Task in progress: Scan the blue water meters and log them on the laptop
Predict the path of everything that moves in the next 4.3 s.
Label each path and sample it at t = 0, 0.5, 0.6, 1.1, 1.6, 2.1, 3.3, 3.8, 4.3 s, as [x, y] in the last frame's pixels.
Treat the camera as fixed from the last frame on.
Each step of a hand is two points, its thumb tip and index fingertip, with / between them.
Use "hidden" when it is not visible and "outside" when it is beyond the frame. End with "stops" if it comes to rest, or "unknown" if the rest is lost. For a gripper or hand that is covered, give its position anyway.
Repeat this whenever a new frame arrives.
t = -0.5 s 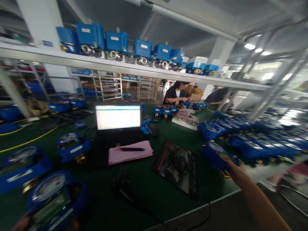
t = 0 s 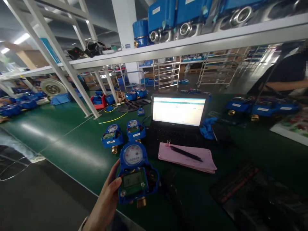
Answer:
blue water meter: [135, 175] [225, 153] [255, 169] outside outside outside outside outside outside
left hand: [119, 176]/[118, 163] [230, 138]/[190, 132] [264, 151]/[208, 137] unknown

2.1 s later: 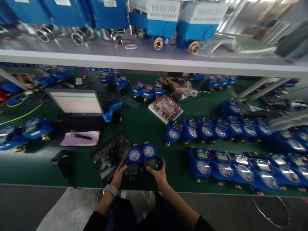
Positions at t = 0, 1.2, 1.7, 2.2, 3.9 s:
blue water meter: [133, 163] [136, 164] [136, 166] [135, 166] [45, 178]
blue water meter: [151, 159] [156, 166] [156, 166] [156, 166] hidden
blue water meter: [200, 163] [200, 160] [180, 167] [173, 164] hidden
left hand: [127, 163]/[127, 157] [119, 173]/[118, 168] [127, 166]/[127, 163] [125, 162]/[125, 161] [27, 174]/[40, 167]
right hand: [148, 166]/[162, 158] [188, 150]/[187, 150] [181, 161]/[179, 162] [181, 157]/[178, 158] [69, 167]/[78, 158]

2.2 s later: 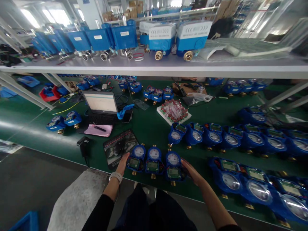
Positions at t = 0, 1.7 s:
blue water meter: [137, 159] [73, 152]
left hand: [128, 152]/[129, 152] [64, 146]/[71, 144]
right hand: [181, 159]/[180, 160] [88, 146]/[95, 142]

